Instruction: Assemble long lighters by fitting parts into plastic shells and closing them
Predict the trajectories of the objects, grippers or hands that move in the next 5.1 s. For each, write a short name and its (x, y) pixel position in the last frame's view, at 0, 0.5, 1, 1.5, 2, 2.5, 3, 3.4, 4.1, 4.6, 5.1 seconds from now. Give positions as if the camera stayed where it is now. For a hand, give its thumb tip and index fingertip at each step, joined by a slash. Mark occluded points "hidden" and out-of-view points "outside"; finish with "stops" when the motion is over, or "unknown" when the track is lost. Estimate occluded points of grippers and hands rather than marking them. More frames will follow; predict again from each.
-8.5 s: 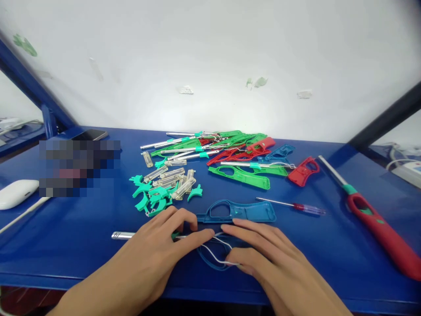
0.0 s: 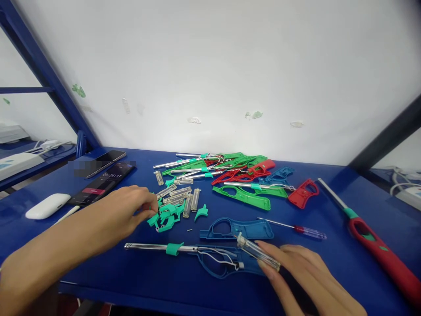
clear plastic fuel tank: hidden hidden (258, 254) (258, 253) (261, 247) (272, 236) (271, 237) (272, 237) (271, 239) (271, 239) (266, 249)
empty blue shell half: (238, 229) (238, 229) (238, 229) (238, 229) (238, 229) (237, 229) (237, 230) (235, 230) (235, 227) (229, 223) (234, 220)

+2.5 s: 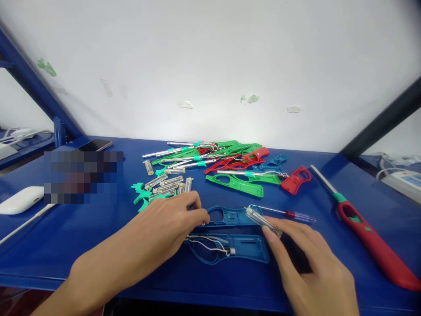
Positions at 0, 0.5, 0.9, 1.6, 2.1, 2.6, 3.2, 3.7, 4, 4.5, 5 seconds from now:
clear plastic fuel tank: (263, 222) (263, 223) (263, 223) (262, 225) (263, 226) (257, 236) (257, 250) (259, 247) (265, 251) stops
empty blue shell half: (229, 217) (229, 218) (227, 218) (227, 214) (221, 211) (226, 208) stops
left hand: (182, 220)/(198, 232) (185, 221)/(197, 229) (184, 220)/(198, 232) (183, 221)/(200, 232) (183, 220)/(196, 236) (200, 210)/(204, 218) (215, 231)/(228, 241) (223, 230)/(235, 243) (225, 234)/(240, 245) (223, 232)/(238, 242) (222, 232)/(238, 245)
right hand: (268, 234)/(264, 223) (269, 232)/(264, 223) (271, 232)/(265, 224) (267, 232)/(263, 224) (270, 234)/(264, 226) (263, 244)/(256, 232) (264, 257)/(256, 247) (270, 256)/(262, 248) (269, 260)/(262, 250) (269, 262)/(263, 251) (268, 257)/(263, 247)

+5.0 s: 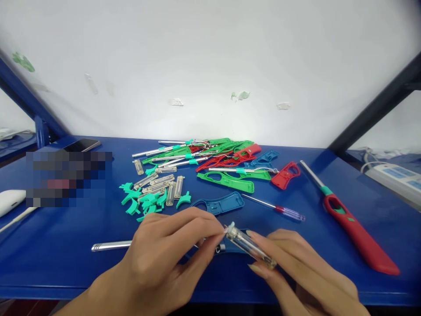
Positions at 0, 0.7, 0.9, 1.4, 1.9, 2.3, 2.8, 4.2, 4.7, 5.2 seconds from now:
clear plastic fuel tank: (251, 247) (237, 242) (238, 246) (244, 237) (244, 239) (242, 244) (238, 246) (255, 220) (245, 221) (246, 222)
left hand: (208, 230)/(223, 241) (212, 225)/(226, 231) (210, 223)/(225, 228) (210, 223)/(223, 229) (212, 221)/(225, 228) (200, 221)/(218, 230) (195, 225)/(212, 234) (154, 192)/(163, 194) (159, 203)/(162, 200) (166, 187)/(170, 185)
right hand: (254, 252)/(248, 242) (235, 253)/(235, 242) (233, 259)/(236, 246) (249, 247)/(242, 232) (248, 250)/(240, 233) (251, 253)/(239, 237) (247, 256)/(234, 243) (259, 230)/(257, 212) (254, 232)/(256, 210) (256, 235)/(252, 218)

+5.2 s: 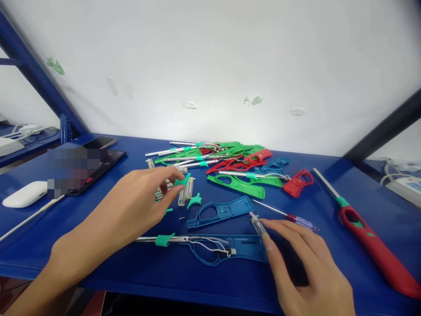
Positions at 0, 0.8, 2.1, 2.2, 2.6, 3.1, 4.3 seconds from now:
teal plastic trigger: (181, 182) (210, 283) (196, 242) (193, 244) (196, 257) (188, 249) (197, 258)
metal nozzle tube with teal collar and wires: (164, 240) (164, 240) (131, 231) (131, 229) (158, 231) (142, 230) (142, 237)
left hand: (179, 187)/(182, 185) (195, 270)/(214, 269) (202, 255)/(197, 245) (203, 258)/(194, 249) (203, 279)/(196, 265) (194, 268)/(187, 260) (159, 265)/(199, 264)
right hand: (268, 242)/(264, 224) (226, 255)/(223, 248) (227, 244)/(223, 246) (226, 244)/(224, 246) (227, 245)/(223, 248) stops

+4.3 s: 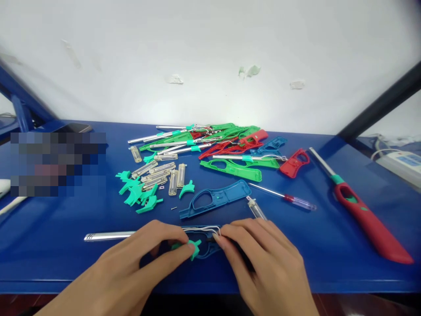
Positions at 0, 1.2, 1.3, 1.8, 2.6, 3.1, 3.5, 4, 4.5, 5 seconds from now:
teal plastic trigger: (193, 248) (201, 241) (201, 243) (204, 247) (204, 255) (203, 255) (202, 245) (201, 240) (200, 236) (200, 236)
metal nozzle tube with teal collar and wires: (128, 234) (148, 220) (149, 218) (150, 220) (141, 230) (141, 230) (136, 228) (137, 219) (145, 215) (147, 215)
left hand: (152, 260)/(194, 255) (196, 242)/(200, 239) (190, 245)/(196, 243) (172, 242)/(199, 240) (165, 247)/(199, 248) (167, 247)/(199, 248) (175, 243)/(196, 237) (183, 232)/(193, 231) (176, 228)/(190, 227) (179, 225)/(195, 226)
right hand: (225, 233)/(220, 239) (223, 245)/(215, 249) (226, 245)/(216, 250) (228, 247)/(220, 254) (228, 246)/(226, 262) (237, 244)/(224, 267) (228, 248)/(219, 254) (228, 249)/(215, 253) stops

